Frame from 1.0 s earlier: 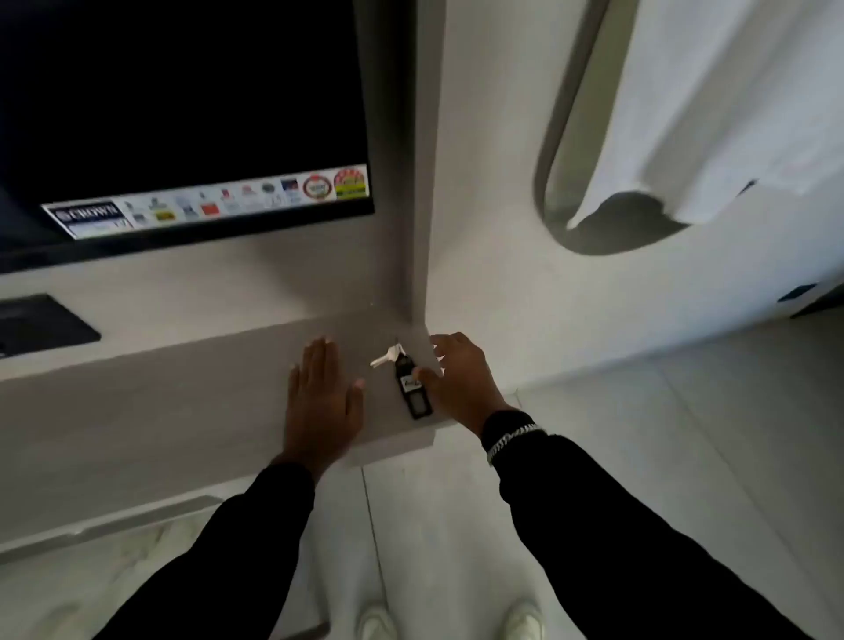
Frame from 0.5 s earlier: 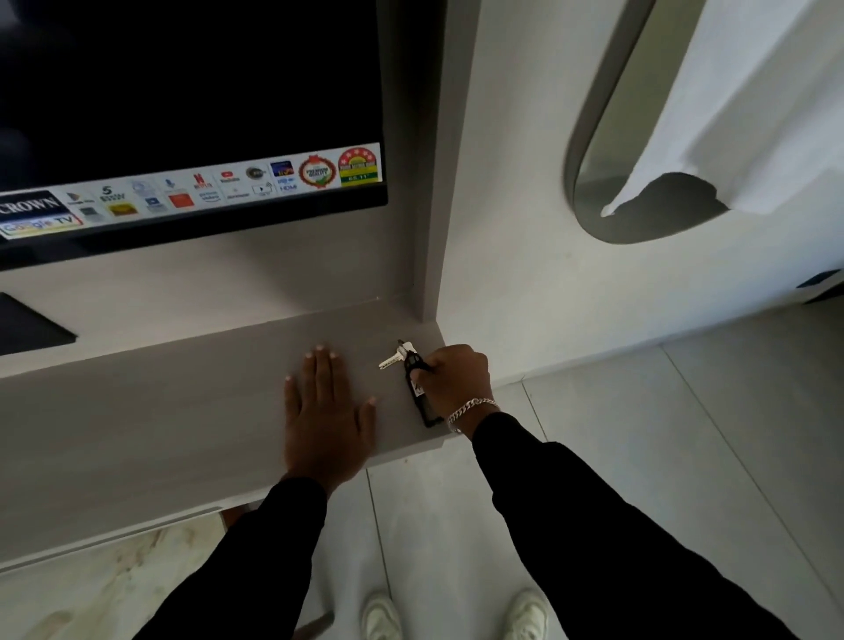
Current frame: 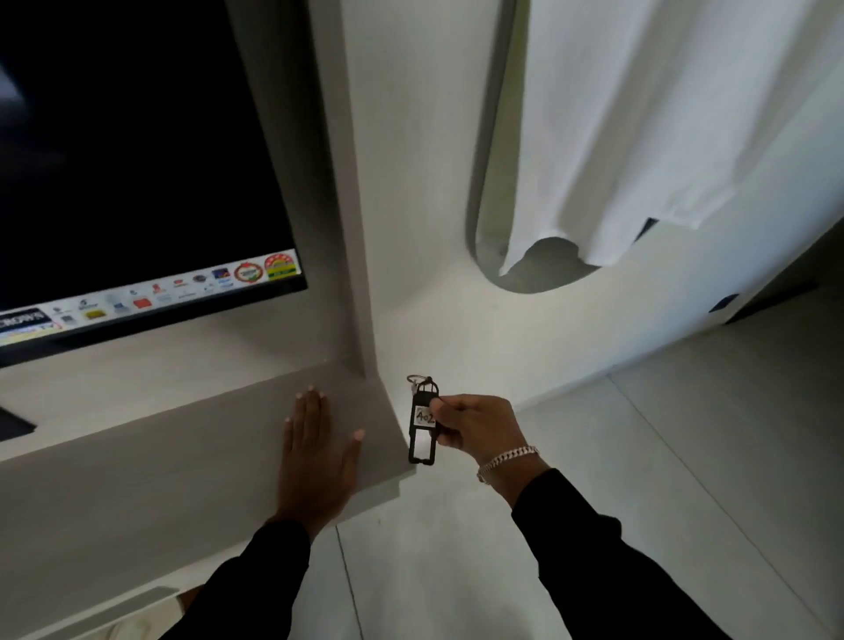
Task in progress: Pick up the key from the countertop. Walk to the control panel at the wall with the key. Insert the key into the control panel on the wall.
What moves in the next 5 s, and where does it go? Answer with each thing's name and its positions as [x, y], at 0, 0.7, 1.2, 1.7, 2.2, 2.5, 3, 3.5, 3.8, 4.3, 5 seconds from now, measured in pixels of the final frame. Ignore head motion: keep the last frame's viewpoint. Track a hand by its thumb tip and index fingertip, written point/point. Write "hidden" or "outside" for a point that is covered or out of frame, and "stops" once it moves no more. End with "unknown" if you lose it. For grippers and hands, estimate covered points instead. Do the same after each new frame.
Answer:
keys with black numbered tag: [423, 417] outside outside outside outside outside outside outside outside outside outside
left hand: [361, 426]/[326, 402] [748, 366]/[724, 310] outside outside outside outside outside outside outside outside outside
right hand: [429, 406]/[429, 410] outside outside outside outside outside outside outside outside outside outside

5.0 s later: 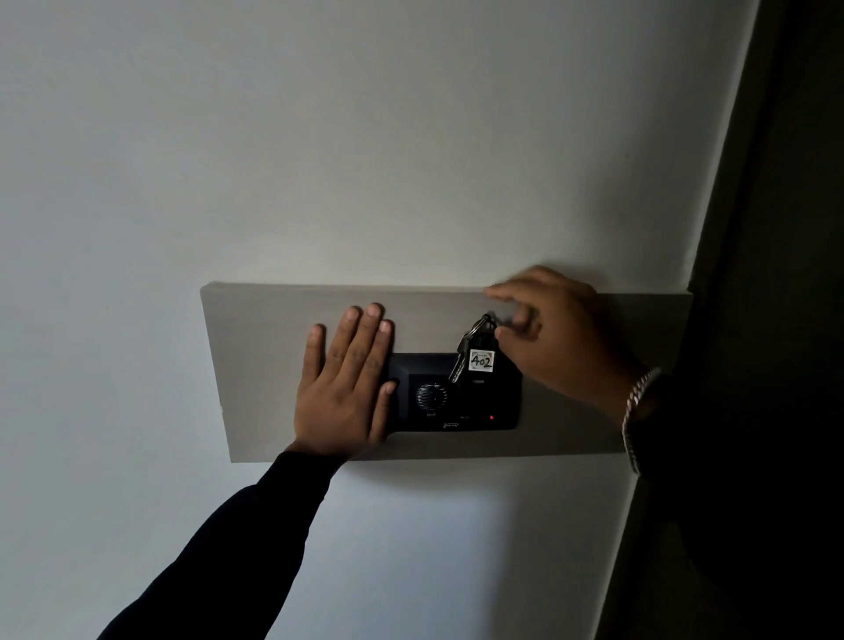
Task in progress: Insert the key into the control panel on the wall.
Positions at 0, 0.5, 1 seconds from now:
right hand: [502, 325]/[488, 294] [478, 323]/[475, 322] [476, 318]/[469, 315]

